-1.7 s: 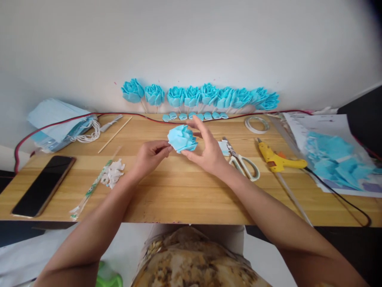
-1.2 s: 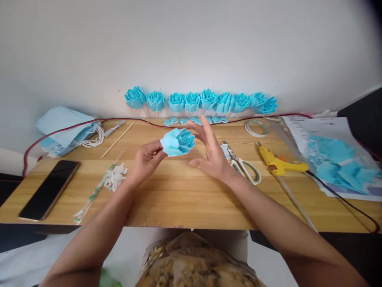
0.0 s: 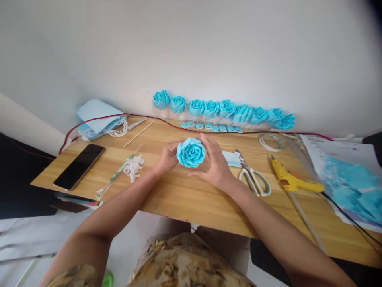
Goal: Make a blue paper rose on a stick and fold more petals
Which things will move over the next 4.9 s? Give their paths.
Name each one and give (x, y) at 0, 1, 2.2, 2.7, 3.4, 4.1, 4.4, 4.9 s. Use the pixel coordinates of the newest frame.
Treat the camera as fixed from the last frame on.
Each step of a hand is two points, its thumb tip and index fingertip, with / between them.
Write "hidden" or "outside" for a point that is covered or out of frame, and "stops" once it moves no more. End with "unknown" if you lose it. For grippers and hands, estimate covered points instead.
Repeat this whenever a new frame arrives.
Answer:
blue paper rose on a stick: (191, 153) (188, 142) (198, 129) (194, 125) (184, 131) (181, 134) (178, 137) (188, 133)
left hand: (196, 158)/(187, 159) (166, 128)/(169, 130) (138, 127)/(140, 139) (176, 153)/(176, 143) (202, 144)/(199, 147) (169, 149)/(159, 113) (186, 144)/(155, 113) (192, 157)/(159, 113)
right hand: (188, 169)/(198, 137) (200, 154)/(195, 152) (202, 151)/(195, 152) (200, 154)/(193, 155) (204, 154)/(194, 155) (201, 153)/(196, 155) (199, 154)/(193, 154) (201, 151)/(201, 150)

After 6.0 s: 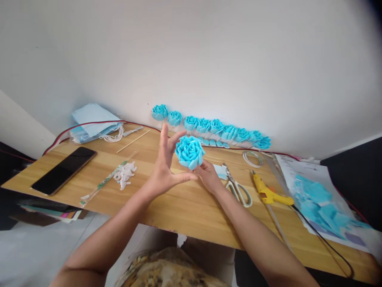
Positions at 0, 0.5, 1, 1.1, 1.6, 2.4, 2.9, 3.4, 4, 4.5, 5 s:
blue paper rose on a stick: (190, 152) (192, 154) (198, 148) (195, 149) (180, 148) (190, 152) (187, 143) (191, 148) (184, 143) (189, 148) (192, 151)
left hand: (199, 179)/(166, 120) (207, 172)/(180, 118) (207, 167)/(191, 124) (206, 166)/(199, 140) (193, 153)/(196, 153) (190, 158)/(190, 156) (188, 148)/(188, 153) (192, 151)/(189, 156) (183, 145)/(183, 150) (184, 148)/(186, 152) (184, 149)/(189, 154)
right hand: (192, 165)/(190, 167) (192, 165)/(189, 168) (196, 162)/(194, 162) (195, 162)/(194, 162) (207, 152)/(201, 147) (178, 164)/(206, 123) (186, 169)/(212, 113) (180, 159)/(203, 118) (201, 151)/(203, 124) (203, 148)/(198, 141) (202, 148)/(197, 148)

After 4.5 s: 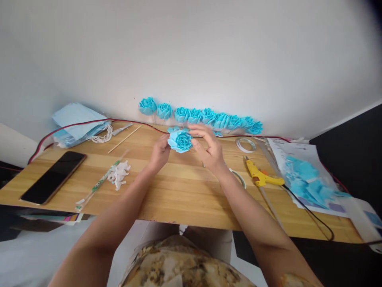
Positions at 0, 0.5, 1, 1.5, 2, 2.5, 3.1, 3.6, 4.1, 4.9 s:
blue paper rose on a stick: (180, 141) (184, 144) (183, 143) (181, 145) (186, 151) (184, 151) (186, 153) (159, 124) (173, 123) (163, 134)
left hand: (175, 142)/(179, 145) (176, 142)/(181, 148) (175, 142)/(178, 148) (178, 146)/(180, 151) (186, 152)/(186, 152) (181, 150)/(183, 151) (185, 152)/(182, 155) (173, 136)/(176, 136) (158, 129)/(162, 115) (170, 136)/(148, 110)
right hand: (193, 141)/(187, 134) (193, 140)/(187, 140) (196, 140)/(192, 132) (181, 168)/(202, 120) (176, 164)/(193, 125) (177, 171)/(193, 126) (177, 164)/(193, 126) (184, 146)/(180, 136) (187, 144)/(182, 144) (179, 153)/(176, 152)

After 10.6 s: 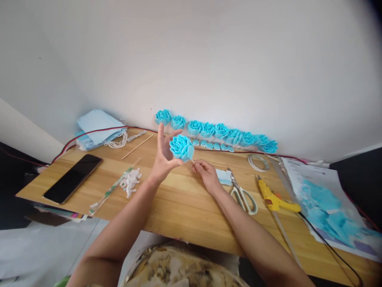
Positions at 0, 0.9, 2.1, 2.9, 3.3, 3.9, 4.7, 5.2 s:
blue paper rose on a stick: (182, 148) (179, 150) (182, 145) (178, 149) (179, 145) (176, 147) (178, 136) (126, 102)
left hand: (183, 165)/(162, 122) (188, 161)/(169, 125) (185, 158)/(165, 123) (183, 155)/(170, 125) (182, 158)/(168, 122) (181, 157)/(162, 121) (191, 152)/(186, 156) (140, 111)/(141, 112)

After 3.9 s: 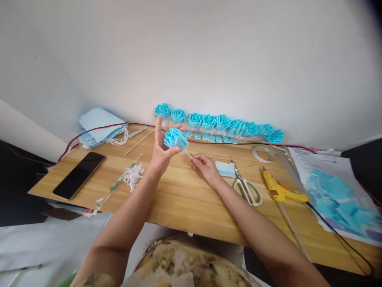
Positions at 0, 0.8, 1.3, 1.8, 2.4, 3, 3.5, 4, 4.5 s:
blue paper rose on a stick: (176, 140) (178, 130) (124, 98) (139, 103) (142, 101) (140, 103) (142, 106) (147, 105) (148, 109)
left hand: (181, 150)/(160, 114) (191, 145)/(186, 149) (139, 106)/(140, 108) (147, 114)/(149, 113) (150, 113)/(150, 114) (149, 114)/(148, 116) (150, 116)/(148, 118) (153, 116)/(152, 118) (154, 119)/(152, 122)
right hand: (192, 159)/(192, 163) (194, 156)/(190, 156) (198, 152)/(192, 154) (194, 156)/(188, 159) stops

